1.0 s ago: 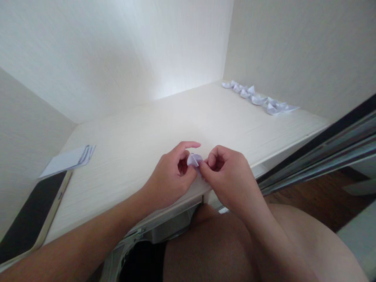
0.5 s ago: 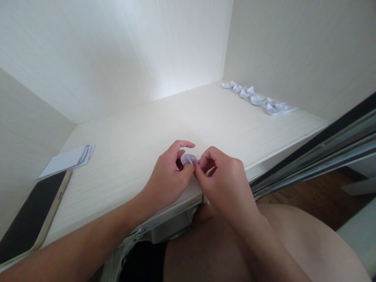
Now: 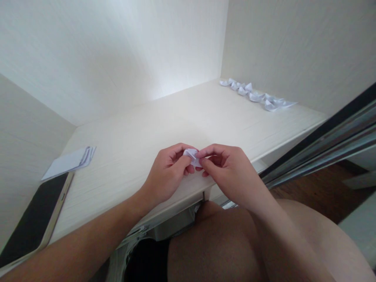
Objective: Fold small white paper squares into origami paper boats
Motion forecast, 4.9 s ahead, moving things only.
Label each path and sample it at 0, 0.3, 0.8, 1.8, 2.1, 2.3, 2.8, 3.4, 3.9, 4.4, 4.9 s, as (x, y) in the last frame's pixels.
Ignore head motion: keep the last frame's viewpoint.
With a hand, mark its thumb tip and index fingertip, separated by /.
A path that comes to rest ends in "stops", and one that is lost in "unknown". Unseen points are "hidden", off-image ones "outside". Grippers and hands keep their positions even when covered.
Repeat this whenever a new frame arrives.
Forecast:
white origami paper boat: (192, 157) (191, 155) (191, 156) (192, 155) (192, 150) (199, 147) (206, 164) (207, 163) (207, 162) (204, 158) (201, 157)
left hand: (194, 157)/(200, 157) (196, 158)/(201, 155) (196, 161)/(201, 152) (196, 160)/(202, 153) (198, 150)/(199, 151) (197, 142)/(197, 153) (206, 158)/(203, 157) (199, 162)/(196, 166) (199, 162)/(197, 164) (206, 166)/(207, 149) (203, 161)/(210, 153)
right hand: (200, 160)/(194, 160) (194, 158)/(191, 164) (196, 156)/(194, 165) (195, 157)/(194, 157) (194, 161)/(195, 154) (202, 152)/(202, 153) (213, 165)/(213, 170) (216, 160)/(217, 165) (215, 158)/(216, 165) (210, 157)/(212, 165) (205, 157)/(209, 166)

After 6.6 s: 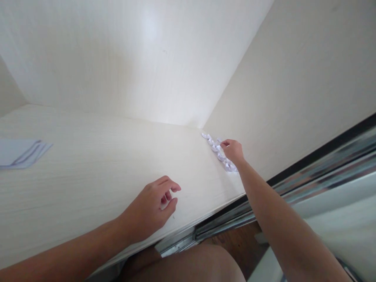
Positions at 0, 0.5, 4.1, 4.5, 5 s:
white origami paper boat: (223, 146) (225, 169) stops
small white paper sheet: (14, 151) (14, 151) (50, 117) (173, 158) (165, 171)
right hand: (219, 143)/(221, 143) (227, 171)/(225, 173) (89, 126)/(105, 133) (179, 165)/(185, 170) (173, 174)/(176, 174)

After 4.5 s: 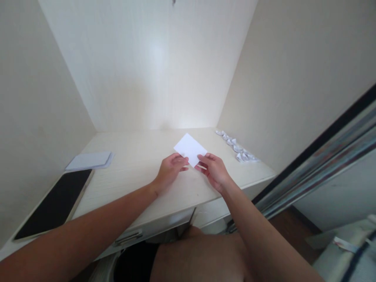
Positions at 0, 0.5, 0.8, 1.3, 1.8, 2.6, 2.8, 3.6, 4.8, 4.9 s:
small white paper sheet: (190, 150) (186, 161) (190, 162) (186, 160) (181, 160) (189, 160) (190, 161) (190, 162) (187, 160) (188, 160)
left hand: (188, 157)/(187, 157) (185, 156)/(182, 157) (186, 157)/(183, 156) (183, 156)/(180, 154) (181, 152)/(177, 151) (185, 150)/(186, 152) (192, 160)/(188, 154) (191, 159)/(188, 156) (187, 157)/(184, 155) (187, 158)/(184, 155)
right hand: (195, 155)/(202, 159) (193, 163)/(195, 164) (197, 160)/(201, 166) (196, 162)/(195, 157) (191, 173)/(184, 167) (192, 162)/(193, 167) (192, 160)/(195, 166) (194, 156)/(199, 161) (192, 161)/(193, 151) (193, 159)/(193, 152)

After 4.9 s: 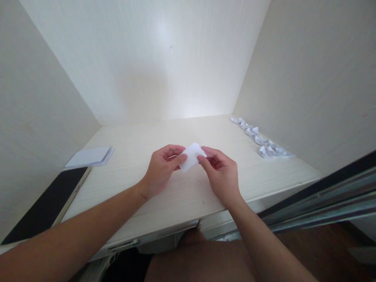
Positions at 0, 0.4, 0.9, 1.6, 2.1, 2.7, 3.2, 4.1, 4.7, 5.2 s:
small white paper sheet: (192, 157) (194, 162) (191, 166) (191, 166) (192, 166) (191, 166) (191, 164) stops
left hand: (190, 154)/(186, 150) (193, 160)/(192, 158) (192, 162)/(194, 160) (190, 158)/(192, 154) (190, 158)/(191, 154) (189, 158)/(187, 152) (188, 156)/(188, 153) (187, 154)/(186, 149) (187, 156)/(188, 149) (186, 155)/(188, 152)
right hand: (198, 156)/(199, 147) (202, 156)/(197, 153) (198, 162)/(188, 158) (197, 162)/(191, 156) (196, 161)/(193, 153) (195, 159)/(195, 151) stops

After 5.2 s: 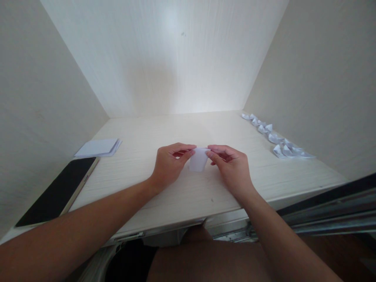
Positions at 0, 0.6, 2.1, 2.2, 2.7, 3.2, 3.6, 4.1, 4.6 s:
small white paper sheet: (199, 159) (199, 159) (200, 159) (200, 159) (196, 163) (195, 164) (193, 165) (193, 162) (190, 156)
left hand: (195, 151)/(197, 147) (195, 151)/(194, 143) (196, 151)/(194, 142) (196, 151)/(194, 142) (202, 153)/(198, 150) (203, 152)/(201, 154) (204, 150)/(198, 156) (201, 150)/(195, 155) (195, 140)/(190, 148)
right hand: (206, 151)/(205, 148) (206, 150)/(206, 146) (207, 149)/(208, 145) (207, 149)/(208, 145) (203, 152)/(205, 149) (203, 152)/(209, 148) (202, 152)/(210, 150) (198, 156)/(201, 151) (192, 165)/(192, 159)

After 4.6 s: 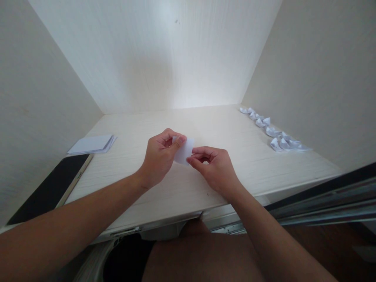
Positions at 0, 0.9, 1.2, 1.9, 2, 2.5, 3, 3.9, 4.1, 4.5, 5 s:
small white paper sheet: (184, 150) (185, 151) (184, 147) (179, 155) (180, 156) (188, 145) (188, 152) (193, 156) (194, 156) (197, 145) (198, 148)
left hand: (188, 133)/(184, 141) (188, 135)/(186, 142) (199, 152)/(193, 149) (191, 140)/(180, 127) (187, 134)/(178, 124) (195, 142)/(190, 140) (197, 150)/(191, 145) (196, 148)/(195, 145) (194, 146)/(192, 142) (191, 143)/(189, 143) (204, 160)/(192, 128)
right hand: (187, 159)/(187, 153) (194, 159)/(193, 169) (193, 156)/(192, 167) (191, 163)/(193, 174) (191, 165)/(192, 175) (195, 155)/(197, 165) (200, 159)/(195, 156) (198, 157)/(200, 161) (202, 150)/(202, 150) (205, 145)/(213, 147) (205, 147)/(205, 146)

